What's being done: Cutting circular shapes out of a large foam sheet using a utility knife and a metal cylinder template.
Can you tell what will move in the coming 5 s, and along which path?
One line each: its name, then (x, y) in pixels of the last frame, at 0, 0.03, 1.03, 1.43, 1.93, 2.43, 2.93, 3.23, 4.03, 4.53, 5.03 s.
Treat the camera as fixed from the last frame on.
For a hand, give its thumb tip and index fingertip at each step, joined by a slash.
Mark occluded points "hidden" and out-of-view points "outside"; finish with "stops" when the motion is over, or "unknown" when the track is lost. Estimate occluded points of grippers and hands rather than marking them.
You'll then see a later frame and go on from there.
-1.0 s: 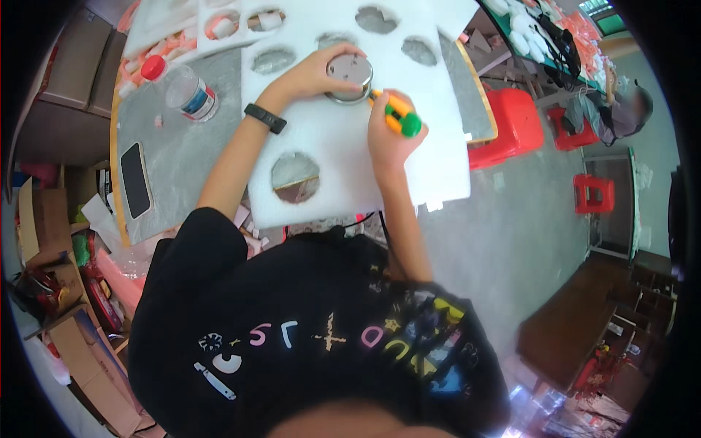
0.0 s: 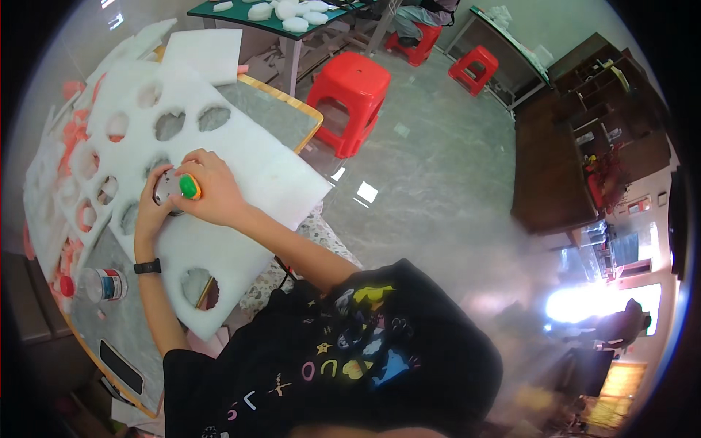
metal cylinder template: (168, 189) (168, 190) (181, 185) (180, 186) (180, 184) (181, 187) (181, 187) (180, 190) (175, 186) (149, 194) (137, 213)
yellow and green utility knife: (189, 187) (190, 185) (229, 167) (239, 173) (232, 191) (215, 199) (215, 196) (216, 188) (256, 162) (238, 168) (240, 167)
left hand: (178, 198)/(171, 168) (179, 198)/(172, 168) (193, 191)/(181, 163) (190, 191)/(180, 164) (190, 190)/(181, 163) (190, 190)/(181, 163) (191, 191)/(182, 165) (190, 194)/(179, 168) (176, 183)/(169, 162) (108, 189)/(130, 171) (112, 200)/(93, 192)
right hand: (178, 190)/(188, 176) (176, 188)/(185, 174) (224, 140)/(218, 158) (225, 181)/(234, 184) (250, 186)/(239, 179) (238, 192)/(222, 189) (230, 191)/(218, 187) (228, 180)/(216, 181) (269, 162)/(253, 156) (251, 168)/(231, 163) (254, 165)/(231, 163)

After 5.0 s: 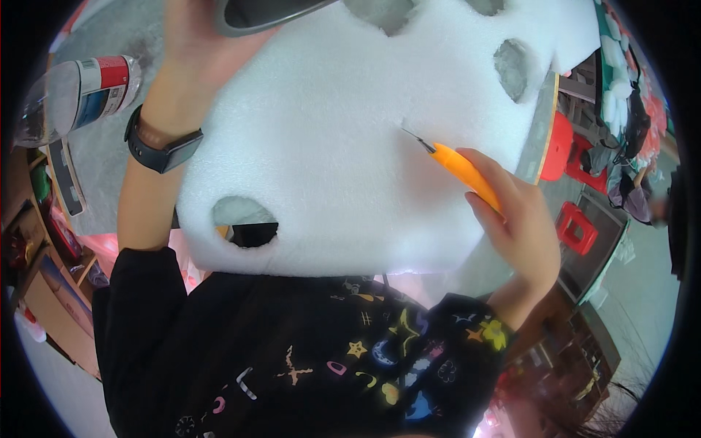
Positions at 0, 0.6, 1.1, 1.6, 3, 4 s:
metal cylinder template: (268, 11) (232, 26) (240, 17) outside outside (361, 33)
yellow and green utility knife: (464, 172) (453, 169) (463, 173) (456, 83) (462, 163) (462, 221)
right hand: (474, 197)/(467, 153) (466, 193)/(452, 150) (476, 196)/(464, 148) (481, 105)/(442, 57) (452, 177)/(455, 168) (443, 240)/(445, 221)

